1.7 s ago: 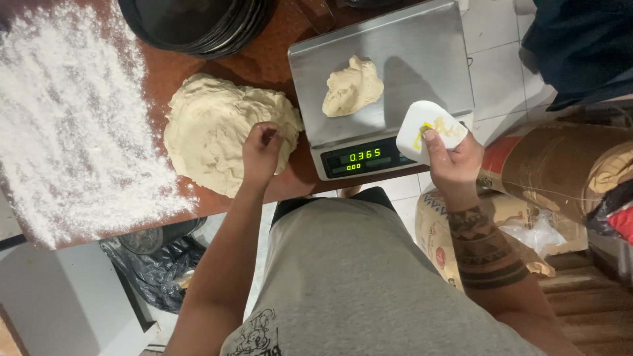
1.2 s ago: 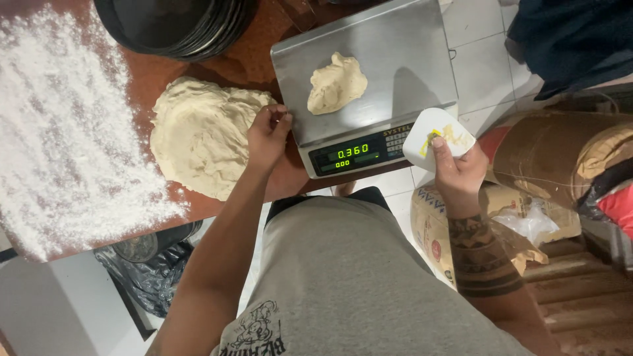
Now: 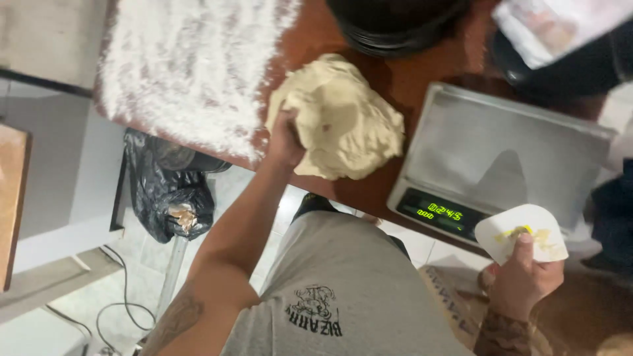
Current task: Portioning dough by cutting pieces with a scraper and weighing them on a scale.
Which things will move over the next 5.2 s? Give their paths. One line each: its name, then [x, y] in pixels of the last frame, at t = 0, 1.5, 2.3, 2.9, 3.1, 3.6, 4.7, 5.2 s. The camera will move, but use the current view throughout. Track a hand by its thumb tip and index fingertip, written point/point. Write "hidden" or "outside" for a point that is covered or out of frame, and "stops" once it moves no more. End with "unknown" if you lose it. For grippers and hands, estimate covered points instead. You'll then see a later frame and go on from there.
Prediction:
white plastic dough scraper: [520, 235] [268, 108] [245, 115] [260, 134] [263, 126] [376, 159] [412, 178] [278, 154]
small dough portion: [302, 114] [209, 71] stops
small dough portion: hidden [275, 125] [270, 147] [257, 143] [258, 143] [255, 140] [482, 159] [482, 159]
left hand: [300, 111]/[305, 96] [271, 127]/[270, 116] [267, 154]/[258, 137] [254, 143]/[244, 139] [251, 135]/[240, 121] [257, 137]/[251, 127] [328, 160]/[292, 129] [288, 169]/[283, 163]
right hand: [527, 237]/[534, 232] [267, 116]/[279, 117] [249, 117]/[255, 116] [262, 140]/[272, 138] [265, 131]/[272, 128] [374, 157]/[385, 159] [405, 176]/[423, 180] [285, 164]/[291, 152]

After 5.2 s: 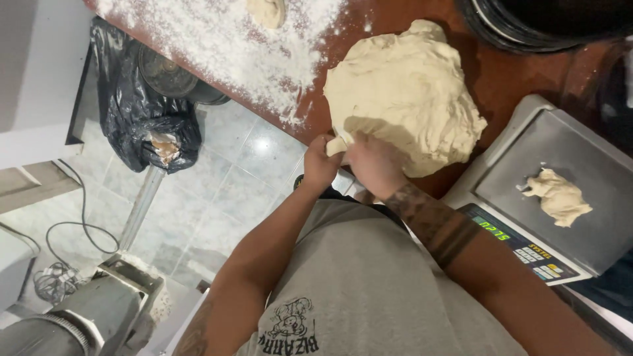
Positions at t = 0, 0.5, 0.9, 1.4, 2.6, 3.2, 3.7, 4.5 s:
white plastic dough scraper: [343, 137] [400, 142] [514, 246] [574, 325] outside outside outside [562, 200]
strip of dough: [335, 146] [256, 140] [500, 136] [573, 208] hidden hidden hidden hidden
left hand: [341, 151]/[336, 142] [254, 147]/[233, 119] [486, 151]/[487, 140] [562, 232]/[592, 222] [424, 180]/[449, 148] [400, 151]/[417, 143] [419, 172]/[435, 147] [522, 188]/[538, 172]
right hand: [348, 151]/[359, 139] [402, 134]/[410, 127] [518, 238]/[517, 238] [581, 333]/[577, 326] outside outside outside [568, 204]/[573, 209]

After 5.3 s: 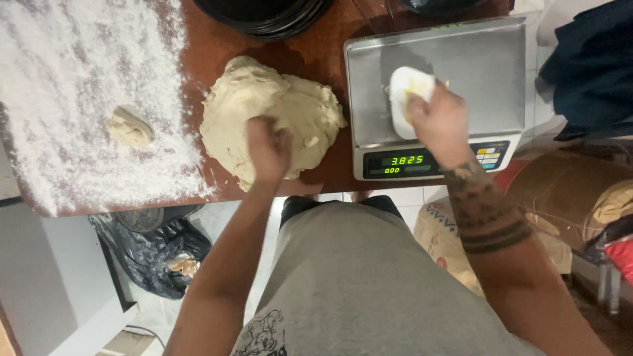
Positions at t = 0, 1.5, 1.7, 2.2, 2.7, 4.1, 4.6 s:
white plastic dough scraper: [410, 100] [470, 125] [430, 118] [395, 100] [388, 104] [503, 133] [497, 127]
left hand: [283, 130]/[276, 120] [293, 154]/[267, 128] [298, 154]/[280, 132] [298, 154]/[280, 132] [357, 136]/[343, 107] [287, 137]/[286, 134] [295, 141]/[292, 131]
right hand: [411, 98]/[422, 98] [475, 123]/[476, 124] [433, 117]/[444, 115] [405, 114]/[417, 110] [388, 105]/[406, 102] [509, 129]/[511, 120] [498, 121]/[501, 119]

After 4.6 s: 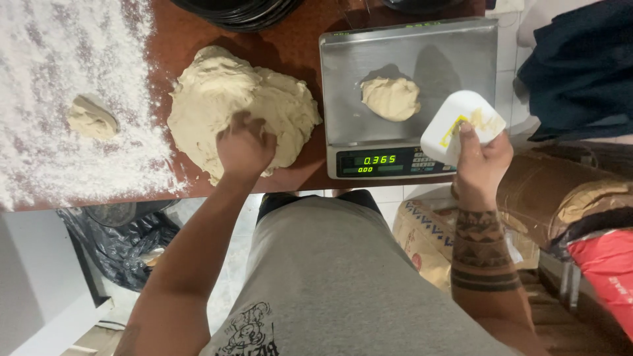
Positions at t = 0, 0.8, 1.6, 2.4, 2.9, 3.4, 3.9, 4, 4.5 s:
white plastic dough scraper: [461, 128] [397, 126] [396, 109] [513, 127] [547, 140] [530, 165] [437, 144] [407, 145] [324, 182]
small dough portion: [391, 98] [391, 98] [391, 98] [391, 98] [391, 98] [397, 86] [173, 125] [138, 112] [92, 63]
left hand: [266, 135]/[263, 124] [360, 107]/[356, 105] [260, 134]/[253, 123] [202, 154]/[201, 147] [336, 117]/[348, 95] [408, 86]/[405, 67] [149, 131]/[147, 119] [113, 118]/[104, 107] [79, 77]/[59, 53]
right hand: [461, 121]/[465, 119] [394, 123]/[405, 119] [395, 104]/[402, 102] [526, 124]/[527, 109] [563, 140]/[568, 120] [543, 167]/[548, 145] [432, 180]/[449, 134] [410, 138]/[425, 135] [327, 183]/[336, 168]

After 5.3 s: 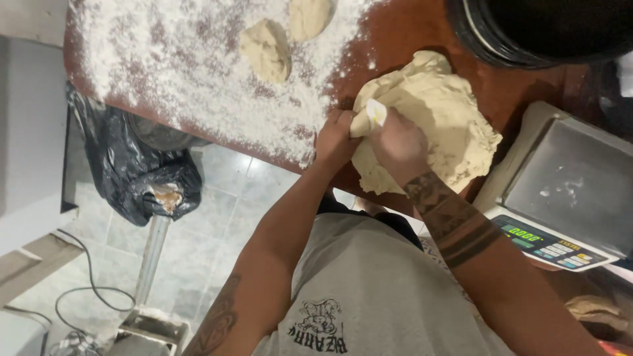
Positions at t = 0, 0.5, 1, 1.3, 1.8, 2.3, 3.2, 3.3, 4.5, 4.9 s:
white plastic dough scraper: [376, 114] [345, 105] [359, 139] [347, 131] [345, 149] [448, 182] [624, 291] outside [604, 204] [568, 177]
small dough portion: [360, 124] [339, 129] [334, 152] [333, 149] [336, 159] [356, 154] [610, 193] stops
left hand: [362, 133]/[357, 115] [344, 140]/[334, 136] [339, 171]/[311, 134] [336, 174]/[319, 141] [340, 153]/[337, 143] [324, 148]/[349, 139] [594, 186]/[605, 155] [548, 211]/[535, 207] [555, 192]/[566, 176] [543, 186]/[544, 180]
right hand: [372, 128]/[381, 117] [346, 122]/[355, 111] [363, 155]/[372, 142] [353, 146]/[363, 132] [350, 162]/[358, 156] [447, 183]/[456, 181] outside outside [602, 210]/[615, 213] [572, 187]/[584, 188]

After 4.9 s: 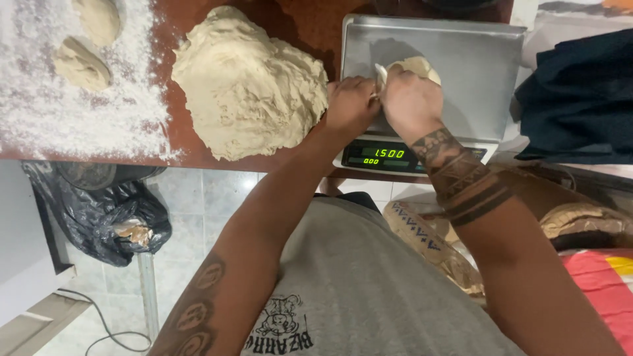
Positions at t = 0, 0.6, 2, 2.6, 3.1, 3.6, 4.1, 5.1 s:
white plastic dough scraper: [381, 78] [439, 112] [504, 131] [531, 167] [452, 146] [342, 145] [276, 131] [181, 127]
small dough portion: [415, 72] [415, 72] [415, 72] [431, 42] [136, 39] outside hidden hidden
left hand: [375, 98]/[370, 91] [268, 130]/[257, 113] [284, 117]/[282, 101] [442, 40]/[439, 39] [144, 63]/[129, 32] outside [218, 149]/[177, 114] [219, 159]/[199, 148]
right hand: [391, 87]/[400, 83] [440, 113]/[440, 114] [512, 131]/[512, 119] [539, 169]/[554, 159] [460, 148]/[476, 132] [338, 143]/[354, 135] [281, 138]/[277, 132] [193, 133]/[198, 130]

